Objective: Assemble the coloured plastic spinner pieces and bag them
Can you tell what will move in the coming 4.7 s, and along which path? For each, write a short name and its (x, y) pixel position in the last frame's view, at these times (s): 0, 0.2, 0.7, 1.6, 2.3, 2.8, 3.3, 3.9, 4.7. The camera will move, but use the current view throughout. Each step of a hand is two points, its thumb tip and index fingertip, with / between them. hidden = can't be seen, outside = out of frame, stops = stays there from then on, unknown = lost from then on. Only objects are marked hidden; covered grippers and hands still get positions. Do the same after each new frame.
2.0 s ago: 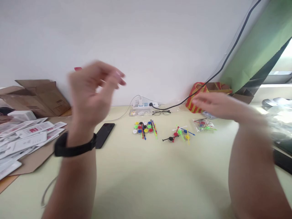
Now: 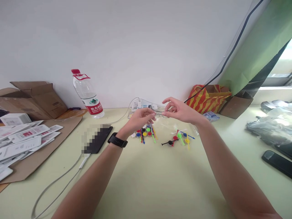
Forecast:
clear plastic bag: (160, 112) (154, 105) (150, 92) (161, 113) (156, 130) (158, 127) (166, 119) (158, 137) (160, 142)
left hand: (157, 114)/(156, 117) (144, 102)/(145, 104) (154, 107)/(151, 114) (149, 118)/(145, 121) (162, 122)/(161, 117) (160, 122)/(157, 119) (163, 115)/(161, 115) (153, 179)/(171, 147) (162, 180)/(179, 147)
right hand: (164, 115)/(163, 108) (164, 110)/(166, 111) (158, 103)/(163, 107) (169, 98)/(170, 105) (156, 105)/(162, 123) (159, 111)/(158, 125) (179, 122)/(152, 116) (171, 154)/(152, 147) (166, 161)/(146, 146)

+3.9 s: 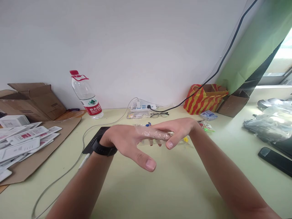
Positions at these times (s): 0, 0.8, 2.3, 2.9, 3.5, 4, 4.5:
clear plastic bag: (156, 135) (159, 140) (148, 121) (140, 128) (146, 133) (149, 136) (150, 136)
black plastic spinner: hidden hidden (169, 141) (170, 141) (162, 107) (159, 127) (157, 125)
left hand: (151, 176)/(169, 145) (160, 176)/(177, 145) (147, 109)/(142, 114) (146, 125)/(141, 130) (150, 142)/(144, 146) (156, 138)/(152, 142) (155, 137)/(151, 140)
right hand: (168, 152)/(150, 145) (164, 159)/(144, 145) (168, 144)/(163, 138) (167, 143)/(167, 141) (171, 104)/(167, 104) (163, 121)/(157, 124) (165, 123)/(158, 126)

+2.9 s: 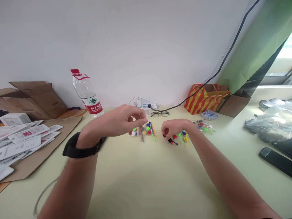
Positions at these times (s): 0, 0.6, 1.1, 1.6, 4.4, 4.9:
clear plastic bag: (141, 127) (147, 132) (150, 135) (151, 135) hidden (146, 130)
black plastic spinner: (171, 141) (163, 106) (160, 126) (158, 125) hidden hidden
red plastic spinner: (174, 136) (174, 136) (174, 136) (174, 136) (173, 137) (175, 126)
left hand: (147, 124)/(142, 129) (151, 141)/(145, 145) (157, 137)/(153, 141) (156, 136)/(152, 139) unknown
right hand: (167, 142)/(168, 140) (173, 103)/(169, 103) (164, 120)/(158, 123) (166, 122)/(159, 125) (176, 141)/(171, 137) (171, 128)/(171, 125)

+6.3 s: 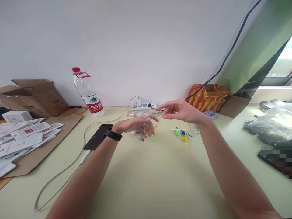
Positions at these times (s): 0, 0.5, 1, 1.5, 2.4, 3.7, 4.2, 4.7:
clear plastic bag: (149, 127) (159, 117) (165, 121) (164, 136) (163, 138) stops
red plastic spinner: (148, 130) (155, 127) (161, 127) (156, 139) (158, 142) (156, 139) (158, 142) (158, 142)
green plastic spinner: (178, 133) (178, 133) (178, 133) (174, 117) (164, 113) (166, 141) stops
white plastic spinner: (177, 130) (177, 130) (177, 130) (177, 130) (177, 130) (177, 130) (179, 119) (172, 116)
blue plastic spinner: (184, 133) (184, 133) (184, 133) (184, 133) (184, 133) (184, 133) (183, 128) (173, 126)
left hand: (152, 120)/(159, 123) (156, 113)/(159, 124) (164, 122)/(165, 125) (169, 143)/(167, 138) (170, 146)/(167, 137) stops
right hand: (165, 118)/(158, 111) (175, 105)/(176, 104) (174, 127)/(174, 125) (176, 113)/(176, 112) (167, 108)/(164, 110) (186, 133)/(187, 131) (183, 116)/(182, 116) (179, 106)/(177, 107)

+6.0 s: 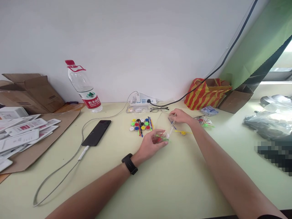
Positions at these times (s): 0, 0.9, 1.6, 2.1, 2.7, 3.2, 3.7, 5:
green plastic spinner: (166, 140) (164, 138) (164, 140) (163, 140) (163, 137) (162, 136) (162, 134) (165, 139)
blue plastic spinner: (173, 123) (171, 128) (174, 102) (164, 113) (163, 118) (156, 131) (156, 136) (159, 135)
yellow plastic spinner: (183, 133) (183, 133) (183, 133) (183, 133) (183, 133) (183, 133) (183, 133) (173, 105)
left hand: (170, 144)/(166, 133) (169, 141)/(165, 130) (169, 140)/(166, 133) (169, 140)/(166, 133) (169, 142)/(165, 132) (165, 139)/(162, 130) (166, 140)/(162, 129) (166, 134)/(167, 132)
right hand: (171, 119)/(171, 119) (169, 127)/(170, 123) (176, 105)/(177, 98) (168, 116)/(165, 112) (168, 116)/(160, 118) (163, 125)/(158, 128) (167, 110)/(165, 111) (176, 102)/(177, 101)

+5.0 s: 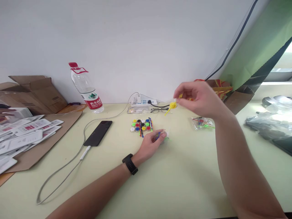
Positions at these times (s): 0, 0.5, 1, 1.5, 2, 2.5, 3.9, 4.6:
clear plastic bag: (162, 135) (161, 135) (161, 134) (161, 130) (159, 143) (156, 146) (155, 155) (159, 151)
black plastic spinner: hidden hidden hidden hidden hidden (152, 147) (153, 158) (155, 159)
red plastic spinner: hidden hidden hidden hidden hidden (151, 149) (152, 161) (156, 159)
green plastic spinner: (165, 139) hidden hidden hidden hidden (157, 152) (157, 163) (162, 159)
blue plastic spinner: (159, 136) (158, 137) (158, 138) (155, 142) (151, 148) (147, 148) (148, 157) (152, 156)
yellow plastic spinner: (173, 105) (166, 123) (168, 130) (168, 133) (165, 147) (162, 145) (161, 151) (164, 148)
left hand: (167, 134)/(167, 132) (168, 137)/(167, 131) (168, 138)/(166, 132) (170, 139)/(167, 136) (166, 150)/(165, 147) (153, 138)/(151, 136) (151, 136)/(152, 134) (152, 135)/(152, 132)
right hand: (176, 102)/(177, 101) (173, 120)/(172, 122) unknown

